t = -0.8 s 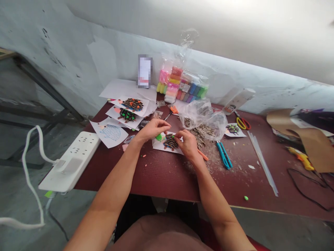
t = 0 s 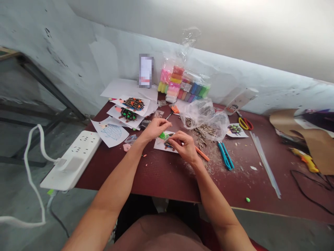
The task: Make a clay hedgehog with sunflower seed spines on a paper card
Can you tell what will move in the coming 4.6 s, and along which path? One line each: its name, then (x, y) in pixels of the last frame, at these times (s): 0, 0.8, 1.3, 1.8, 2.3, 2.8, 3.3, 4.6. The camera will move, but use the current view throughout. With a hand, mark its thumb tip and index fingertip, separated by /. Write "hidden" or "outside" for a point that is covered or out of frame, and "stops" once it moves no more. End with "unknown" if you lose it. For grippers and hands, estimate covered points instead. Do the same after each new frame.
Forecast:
green clay lump: (163, 136) (164, 133) (168, 135) (170, 136) (160, 130) stops
left hand: (173, 124)/(171, 128) (171, 121)/(172, 125) (172, 123)/(173, 127) (173, 125)/(174, 129) (166, 119)/(168, 122) stops
right hand: (169, 139)/(169, 143) (170, 137)/(165, 136) (167, 138)/(165, 137) (170, 139)/(168, 143) (187, 132)/(185, 134) (181, 137)/(178, 135) (177, 142)/(174, 142) (170, 142)/(170, 143)

